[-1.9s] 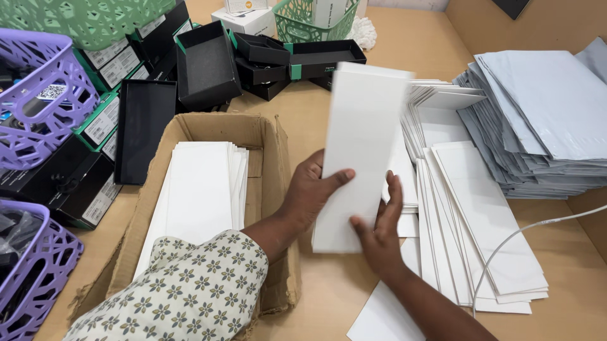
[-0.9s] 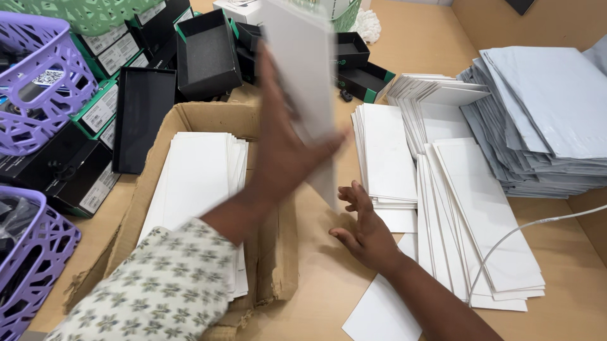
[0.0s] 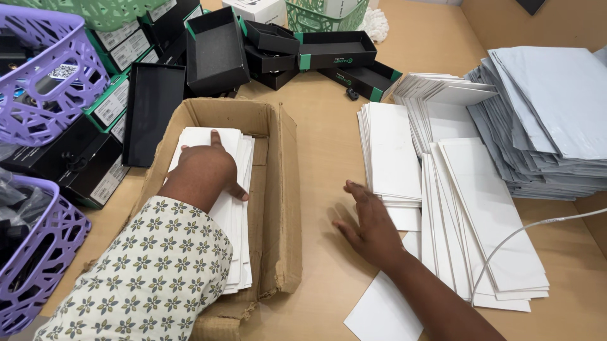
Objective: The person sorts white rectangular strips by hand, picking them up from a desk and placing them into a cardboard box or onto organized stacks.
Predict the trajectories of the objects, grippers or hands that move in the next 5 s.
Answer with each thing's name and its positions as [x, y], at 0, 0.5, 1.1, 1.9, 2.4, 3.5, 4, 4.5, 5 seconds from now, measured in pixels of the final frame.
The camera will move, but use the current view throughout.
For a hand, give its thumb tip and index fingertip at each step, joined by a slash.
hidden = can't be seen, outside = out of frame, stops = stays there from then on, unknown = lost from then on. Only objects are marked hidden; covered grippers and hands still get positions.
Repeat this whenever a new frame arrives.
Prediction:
bunch of white strips: [216, 204] [200, 188] [200, 188] [200, 188] [200, 188] hidden hidden hidden hidden
bunch of white strips: [394, 152] [394, 152] [339, 156] [378, 152] [349, 150] [215, 196] [198, 180] stops
bunch of white strips: hidden hidden [395, 151] [395, 151] [395, 151] [395, 151] [387, 160] [344, 167] [345, 172]
left hand: [245, 201]/[208, 133] [294, 155]/[307, 115] [359, 169]/[349, 171] [357, 178]/[359, 150] [382, 195]/[313, 113] [241, 177]/[210, 119] [370, 195]/[338, 161] [345, 182]/[334, 160] [333, 194]/[323, 172]
right hand: [336, 224]/[349, 182] [369, 197]/[390, 180] [363, 208]/[364, 190] [372, 202]/[381, 178] [359, 216]/[378, 188] [371, 194]/[394, 174] [366, 202]/[378, 190] [341, 227]/[356, 195] [357, 211]/[375, 184]

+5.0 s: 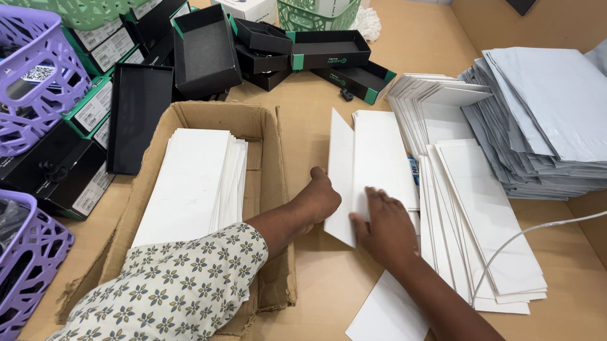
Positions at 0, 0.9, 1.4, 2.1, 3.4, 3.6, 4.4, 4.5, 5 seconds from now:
bunch of white strips: [340, 178] [355, 170] [341, 131] [370, 176] [258, 182] [263, 211] [265, 200] stops
bunch of white strips: hidden [395, 160] [395, 160] [395, 160] [395, 160] [395, 160] [379, 167] [378, 169] [346, 177]
left hand: [328, 200]/[317, 177] [335, 174]/[326, 166] [332, 168]/[326, 138] [361, 192]/[330, 129] [276, 147]/[242, 135] [277, 163]/[263, 157] [366, 194]/[344, 167] [359, 196]/[332, 180] [327, 188]/[328, 170]
right hand: [353, 217]/[371, 189] [362, 226]/[370, 194] [385, 207]/[419, 183] [366, 214]/[370, 194] [353, 211]/[377, 178] [349, 215]/[375, 185] [368, 214]/[369, 199] [369, 215]/[366, 200] [342, 249]/[344, 211]

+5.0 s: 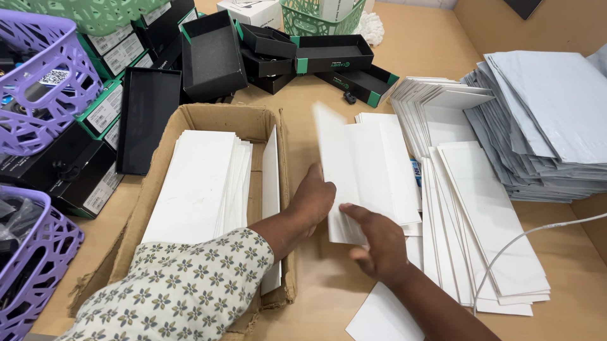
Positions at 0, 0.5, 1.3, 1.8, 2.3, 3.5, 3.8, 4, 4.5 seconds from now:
bunch of white strips: [349, 175] [348, 189] [332, 168] [330, 168] [365, 159] [256, 106] [270, 184] [271, 208] [269, 196]
left hand: [330, 187]/[332, 170] [333, 197]/[327, 169] [320, 188]/[315, 158] [320, 187]/[315, 162] [349, 166]/[349, 152] [261, 70]/[219, 26] [285, 140]/[283, 148] [288, 161]/[292, 164] [329, 160]/[313, 111]
right hand: [345, 245]/[347, 208] [365, 205]/[378, 184] [359, 210]/[402, 186] [399, 186]/[407, 201] [375, 194]/[372, 204] [338, 234]/[372, 187] [345, 226]/[374, 182] [347, 225]/[375, 180] [355, 218]/[391, 185]

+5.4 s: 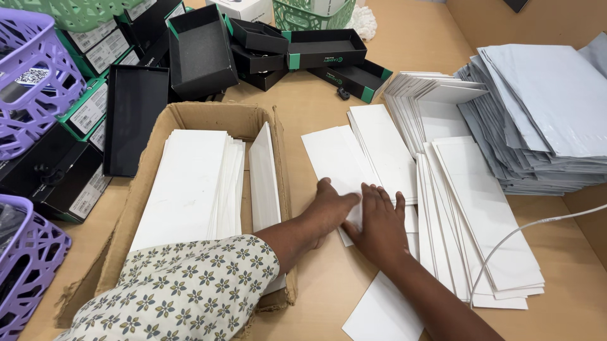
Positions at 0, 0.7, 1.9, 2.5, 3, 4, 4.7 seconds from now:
bunch of white strips: [343, 180] [352, 201] [366, 205] [364, 208] [361, 187] [395, 159] [425, 160]
left hand: [359, 197]/[323, 183] [358, 195]/[329, 198] [371, 214]/[338, 195] [371, 210]/[337, 195] [345, 176]/[344, 179] [362, 174]/[368, 158] [416, 226]/[350, 115]
right hand: [342, 222]/[368, 186] [355, 212]/[375, 187] [376, 202]/[385, 187] [370, 206]/[381, 187] [379, 200]/[384, 174] [375, 204]/[381, 192] [358, 240]/[358, 233]

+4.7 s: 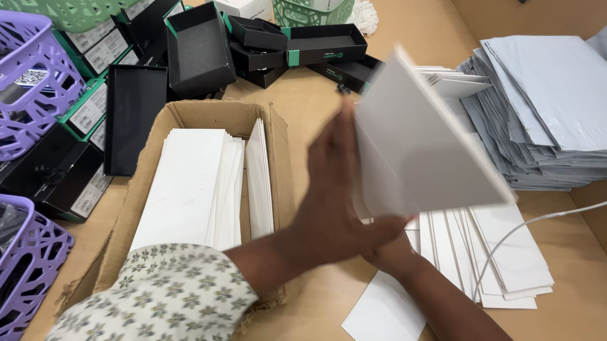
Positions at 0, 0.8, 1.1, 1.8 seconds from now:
bunch of white strips: [417, 152] [263, 193] stops
left hand: [407, 218]/[336, 107] [277, 147]/[270, 155] [272, 154]/[262, 131] [328, 193]/[353, 188]
right hand: [356, 235]/[356, 228] [348, 218]/[379, 170] [347, 215]/[365, 178] [339, 224]/[354, 195]

